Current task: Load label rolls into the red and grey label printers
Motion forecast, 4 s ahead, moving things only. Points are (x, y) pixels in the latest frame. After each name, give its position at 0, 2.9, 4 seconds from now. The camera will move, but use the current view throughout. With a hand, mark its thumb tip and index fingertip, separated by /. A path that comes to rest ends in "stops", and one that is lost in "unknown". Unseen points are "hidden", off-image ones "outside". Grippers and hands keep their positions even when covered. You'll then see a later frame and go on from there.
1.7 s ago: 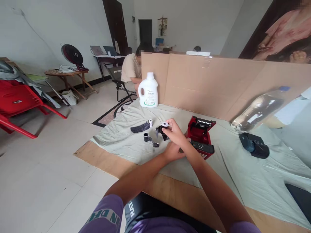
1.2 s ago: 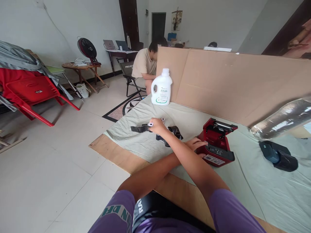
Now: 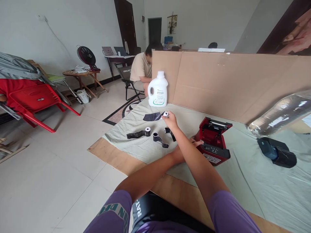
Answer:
red label printer: (213, 142) hidden (215, 150)
black label roll with white core: (168, 131) (172, 122) (265, 123)
black label roll with white core: (166, 115) (158, 122) (158, 122)
right hand: (162, 116)/(163, 116) (169, 125)/(172, 115) (252, 119)/(240, 114)

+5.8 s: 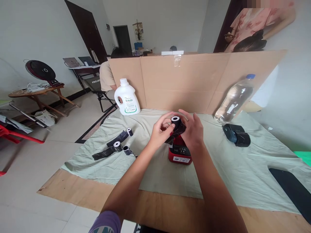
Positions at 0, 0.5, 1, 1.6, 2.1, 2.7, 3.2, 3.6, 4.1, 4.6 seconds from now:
red label printer: (180, 151) (180, 151) (180, 151) (180, 151) (180, 151) (180, 151) (180, 151) (180, 151) (184, 146) (183, 143)
black label roll with white core: (176, 122) (181, 125) (182, 125) (177, 123) (181, 126) (180, 140) (178, 139) (182, 143) hidden hidden
left hand: (176, 125)/(174, 115) (179, 127)/(181, 117) (182, 128)/(181, 118) (179, 126)/(175, 114) (181, 131)/(179, 119) (183, 148)/(182, 136) (182, 145)/(179, 136) (187, 149)/(182, 140) (186, 158)/(185, 153) (183, 172)/(185, 172)
right hand: (193, 113)/(178, 112) (208, 113)/(191, 108) (210, 112)/(193, 108) (199, 112)/(187, 110) (185, 125)/(182, 124) (185, 142)/(182, 139) (182, 140)/(178, 136) (197, 120)/(197, 120) (195, 128)/(194, 127) (194, 139)/(195, 133)

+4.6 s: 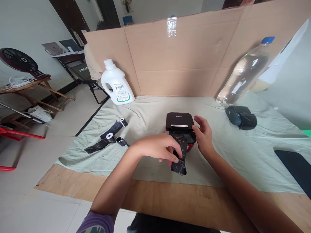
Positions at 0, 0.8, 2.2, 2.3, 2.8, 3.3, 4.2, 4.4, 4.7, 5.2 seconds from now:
red label printer: (180, 130) (180, 131) (123, 106) stops
grey label printer: (240, 117) (240, 117) (240, 117) (240, 117) (240, 117) (233, 116) (174, 132) (175, 133) (175, 136) (176, 140)
left hand: (180, 162)/(183, 161) (170, 130)/(162, 133) (113, 101)/(115, 105) (113, 101)/(115, 105) (121, 117)/(117, 121) (129, 119)/(125, 121) (170, 132)/(171, 128) (167, 134)/(169, 128) (166, 139)/(168, 131) (164, 145)/(166, 133)
right hand: (193, 125)/(195, 117) (191, 129)/(190, 118) (121, 110)/(127, 98) (122, 110)/(128, 99) (188, 124)/(189, 117) (238, 120)/(252, 116) (173, 146)/(187, 127) (170, 146)/(186, 129) (168, 149)/(183, 131) (169, 150)/(185, 130)

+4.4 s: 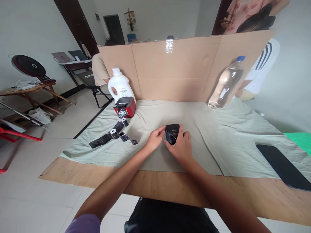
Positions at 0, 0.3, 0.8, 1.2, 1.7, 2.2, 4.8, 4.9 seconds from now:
grey label printer: (172, 133) (172, 136) (172, 139) (173, 139) (172, 139) (173, 138) (171, 124) (170, 132)
black label roll with white core: (114, 133) (114, 133) (114, 133) (114, 133) (114, 133) (114, 133) (150, 128) (157, 128)
left hand: (165, 129)/(167, 125) (164, 134)/(166, 128) (162, 140)/(164, 130) (161, 144)/(165, 130) (162, 143)/(166, 130) (166, 136)/(166, 130) (163, 135)/(162, 128) (163, 134)/(161, 126)
right hand: (167, 140)/(181, 124) (165, 142)/(179, 126) (166, 143)/(180, 125) (169, 140)/(184, 124) (173, 139)/(182, 126) (179, 132)/(178, 125) (147, 128)/(148, 119) (156, 126)/(156, 117)

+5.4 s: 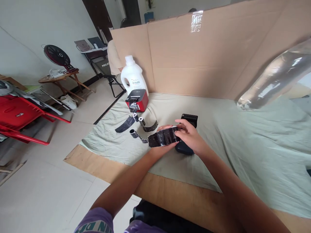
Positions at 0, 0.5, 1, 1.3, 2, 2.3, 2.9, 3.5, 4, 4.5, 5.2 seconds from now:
grey label printer: (187, 137) (187, 137) (187, 137) (187, 135) (187, 140) (186, 139) (187, 141) (236, 133) (272, 125) (272, 124) (267, 122)
black label roll with white core: (178, 133) (189, 126) (185, 130) (185, 132) hidden hidden hidden hidden hidden hidden hidden
left hand: (178, 140)/(171, 127) (182, 144)/(176, 128) (179, 143)/(186, 142) (180, 143)/(186, 142) (179, 145)/(185, 146) (180, 144)/(181, 133) (183, 153)/(186, 136) (229, 146)/(232, 128) (274, 136)/(274, 120) (263, 137)/(267, 117) (124, 100)/(122, 100)
right hand: (177, 132)/(174, 122) (188, 130)/(186, 121) (189, 132)/(183, 129) (191, 123)/(189, 120) (192, 133)/(192, 130) (190, 134)/(194, 133) (200, 141)/(194, 135) (258, 133)/(244, 125) (300, 123)/(280, 120) (303, 124)/(289, 121) (144, 107)/(144, 101)

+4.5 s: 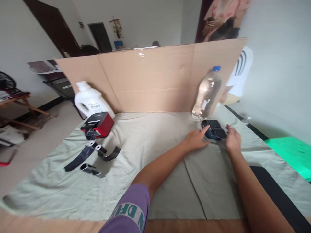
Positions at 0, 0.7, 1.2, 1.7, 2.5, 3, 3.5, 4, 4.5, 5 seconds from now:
red label printer: (98, 126) (97, 126) (105, 120) (148, 143) (149, 147) (150, 146) (149, 147) (150, 147) (149, 143) (149, 142)
grey label printer: (213, 130) (205, 130) stops
left hand: (209, 143)/(208, 126) (74, 130)/(72, 129) (89, 122)/(92, 121) (130, 152)/(133, 142) (133, 156)/(133, 145) (135, 156)/(136, 151) stops
right hand: (229, 128)/(223, 126) (102, 133)/(103, 125) (105, 130)/(108, 115) (149, 158)/(154, 141) (150, 162)/(156, 143) (152, 162)/(157, 144) (151, 162)/(156, 142) (152, 162)/(159, 139) (155, 136)/(154, 125) (150, 144)/(150, 143)

